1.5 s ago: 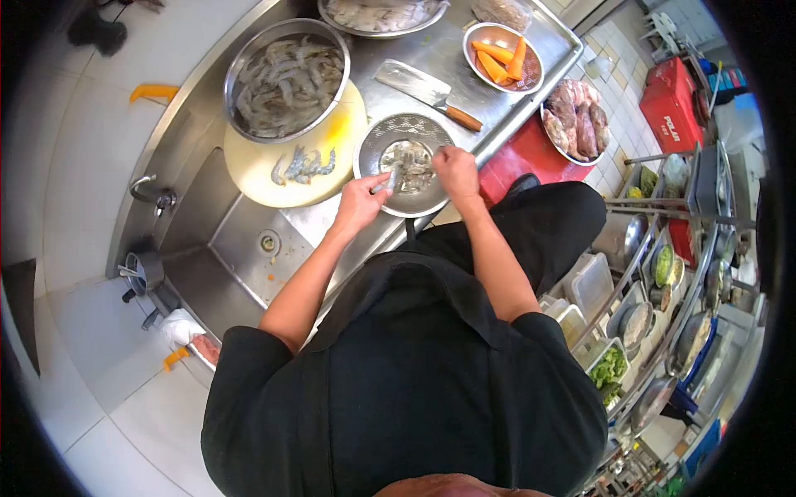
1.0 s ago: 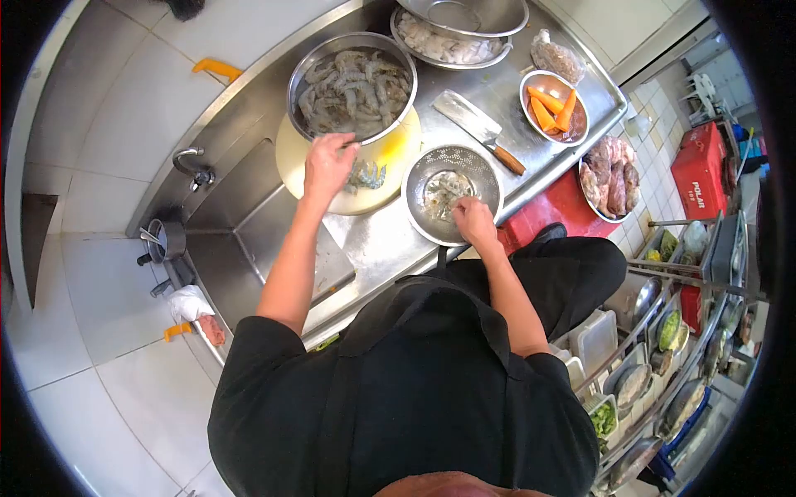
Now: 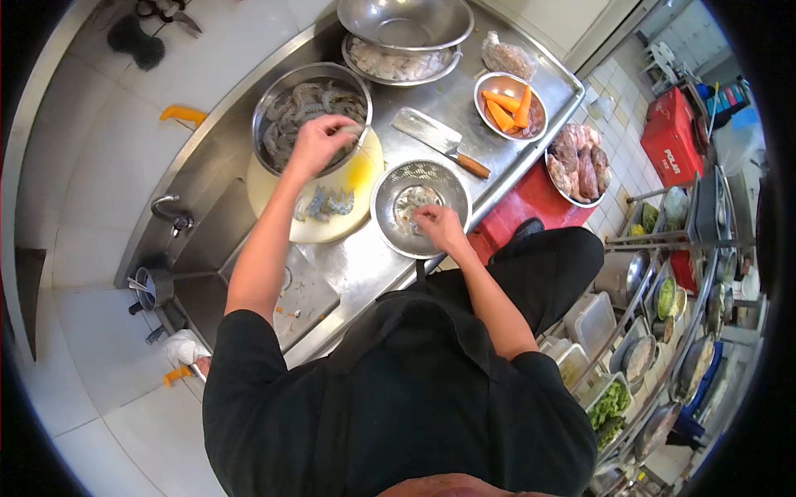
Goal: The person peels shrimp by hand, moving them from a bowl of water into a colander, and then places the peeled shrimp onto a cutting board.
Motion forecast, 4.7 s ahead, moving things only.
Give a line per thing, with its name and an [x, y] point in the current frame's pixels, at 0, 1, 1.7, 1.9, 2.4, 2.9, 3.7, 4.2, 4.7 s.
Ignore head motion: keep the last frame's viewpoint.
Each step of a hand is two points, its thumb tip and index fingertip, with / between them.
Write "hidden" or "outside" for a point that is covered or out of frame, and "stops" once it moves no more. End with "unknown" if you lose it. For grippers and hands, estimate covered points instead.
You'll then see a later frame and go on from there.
raw grey shrimp: [350, 129] [410, 214] [414, 215] [421, 220] [408, 219] [401, 234] [409, 227] [410, 217] [411, 219]
left hand: [348, 137]/[351, 124] [402, 214]/[404, 213] [408, 216]/[411, 215] [415, 220]/[418, 219] [399, 217]/[404, 212] [402, 236]/[406, 234] [405, 224]/[409, 224] [403, 216]/[409, 213] [403, 217]/[411, 214]
right hand: [418, 219]/[419, 214] [417, 220]/[415, 213] [424, 217]/[423, 208] [429, 222]/[431, 220] [434, 281]/[438, 288] [445, 227]/[445, 229] [419, 225]/[418, 221] stops

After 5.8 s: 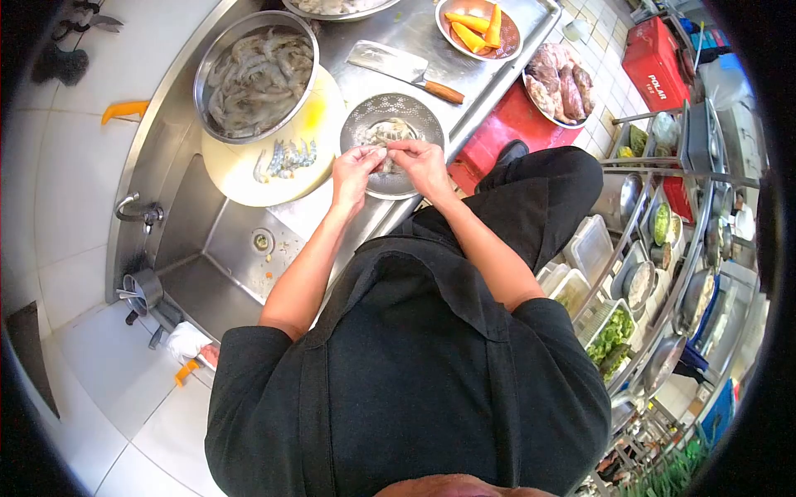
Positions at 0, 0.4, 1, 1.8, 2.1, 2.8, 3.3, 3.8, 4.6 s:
raw grey shrimp: [378, 152] [388, 154] [387, 167] [381, 167] [381, 173] hidden hidden hidden hidden
raw grey shrimp: hidden hidden hidden hidden hidden hidden [279, 87] [366, 100] [370, 150]
left hand: [380, 154]/[383, 150] [393, 160]/[390, 145] [392, 171]/[391, 157] [372, 175]/[378, 162] [379, 176]/[376, 169] [279, 105]/[275, 96] [275, 87]/[271, 80] [347, 96]/[347, 88] [363, 146]/[366, 146]
right hand: [395, 153]/[391, 145] [398, 153]/[397, 150] [398, 162]/[398, 161] [408, 149]/[412, 153] [389, 165]/[388, 169] [411, 166]/[400, 156] [407, 161]/[401, 154] [374, 117]/[377, 99] [388, 156]/[389, 146]

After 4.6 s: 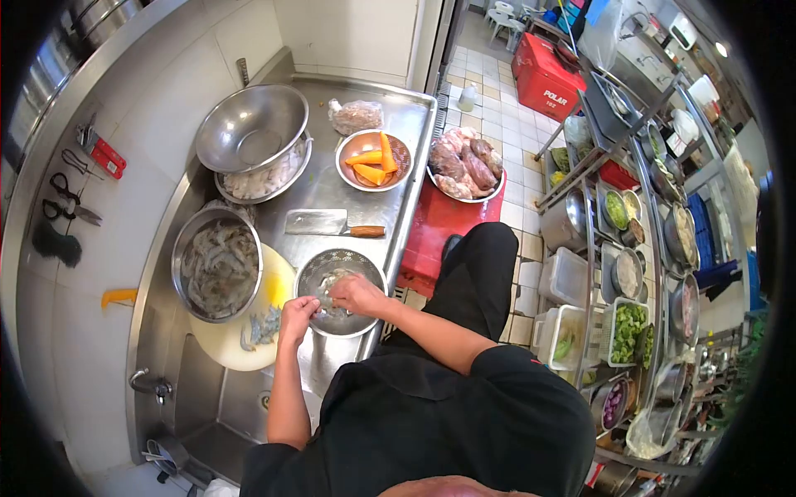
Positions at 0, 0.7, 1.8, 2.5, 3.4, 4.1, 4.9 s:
raw grey shrimp: [322, 303] [328, 305] [331, 300] [328, 290] [336, 300] [298, 323] hidden
left hand: [316, 302]/[320, 301] [327, 306]/[330, 305] [326, 302]/[328, 295] [334, 295]/[327, 284] [336, 311]/[334, 297] [302, 330]/[298, 318] [208, 293]/[201, 284]
right hand: [336, 304]/[335, 295] [333, 303]/[331, 297] [337, 296]/[328, 296] [334, 289]/[330, 284] [340, 301]/[344, 304] [338, 291]/[342, 290] [344, 317]/[345, 314]

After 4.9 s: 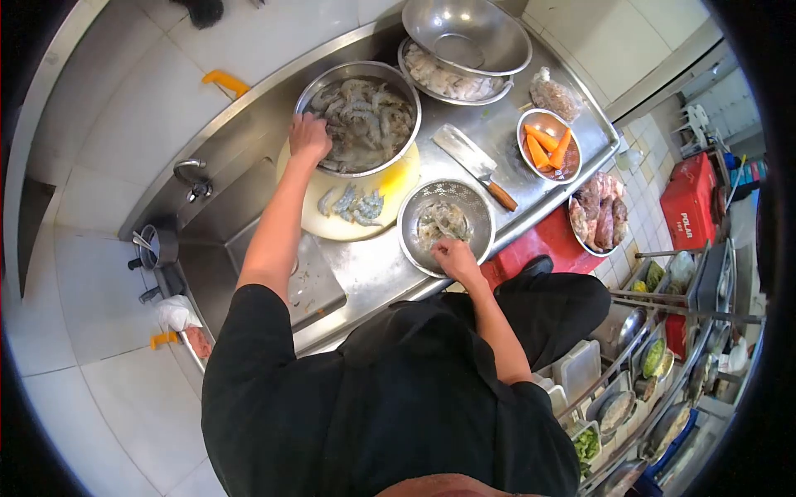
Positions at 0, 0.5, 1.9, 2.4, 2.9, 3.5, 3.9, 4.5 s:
raw grey shrimp: hidden [339, 127] [439, 222] [437, 232] [437, 224] [424, 223] [437, 218] [439, 234]
left hand: [326, 137]/[325, 124] [345, 131]/[343, 122] [433, 223]/[437, 221] [436, 227]/[440, 229] [432, 224]/[437, 219] [423, 214]/[428, 206] [441, 228]/[442, 218] [441, 238]/[443, 225]
right hand: [435, 252]/[435, 250] [438, 240]/[438, 237] [444, 228]/[447, 217] [448, 232]/[446, 230] [446, 227]/[442, 223] [443, 238]/[440, 238] [447, 226]/[447, 218] [449, 234]/[449, 232]

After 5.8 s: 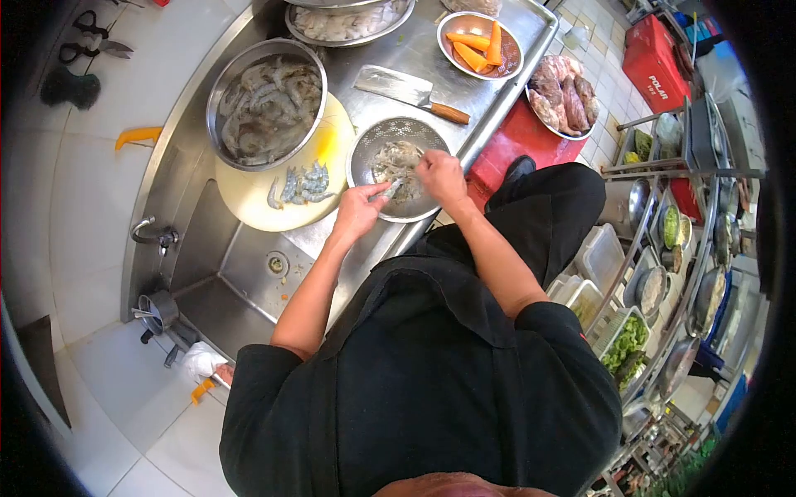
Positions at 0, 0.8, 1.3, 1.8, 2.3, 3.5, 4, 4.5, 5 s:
raw grey shrimp: [391, 190] [356, 187] hidden hidden hidden hidden hidden hidden hidden
raw grey shrimp: hidden hidden hidden hidden [295, 120] [374, 167] [382, 180] [386, 174] [374, 168]
left hand: [385, 201]/[388, 186] [353, 193]/[351, 182] [279, 159]/[272, 152] [274, 101]/[277, 89] [285, 126]/[285, 118] [363, 172]/[363, 165] [380, 179]/[381, 177] [377, 175]/[378, 166] [380, 170]/[377, 165]
right hand: [422, 162]/[425, 163] [406, 166]/[412, 169] [408, 181]/[405, 173] [406, 187]/[404, 179] [391, 170]/[391, 153] [398, 171]/[396, 158] [390, 180]/[386, 172] [395, 177]/[394, 177] [390, 169]/[387, 159]

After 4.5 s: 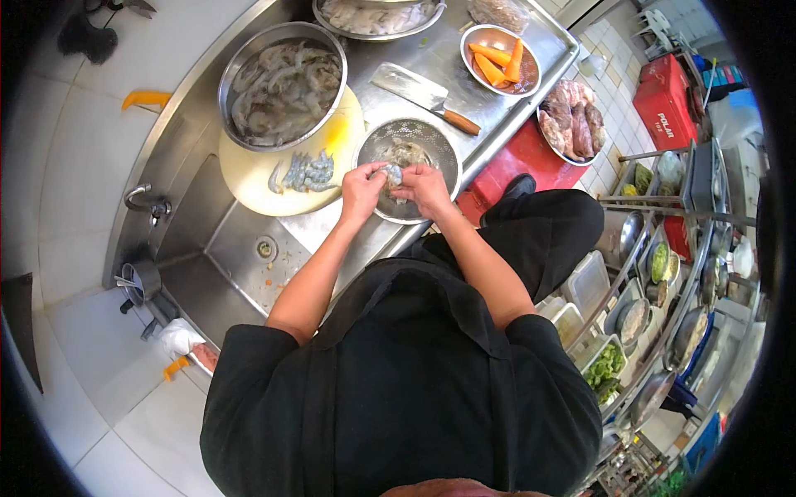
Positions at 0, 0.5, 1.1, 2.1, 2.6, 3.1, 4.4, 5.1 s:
raw grey shrimp: [392, 173] [381, 165] [392, 174] [399, 182] [388, 188] [392, 191] hidden hidden
left hand: [383, 173]/[386, 164] [387, 168]/[385, 163] [392, 180]/[391, 166] [397, 190]/[398, 176] [380, 200]/[382, 187] [382, 195]/[380, 185] [283, 148]/[277, 139] [283, 155]/[282, 150]
right hand: [400, 177]/[399, 177] [398, 169]/[396, 159] [402, 173]/[398, 172] [415, 174]/[416, 175] [433, 165]/[435, 170] [402, 175]/[401, 182] [412, 181]/[404, 169] [391, 177]/[389, 176]

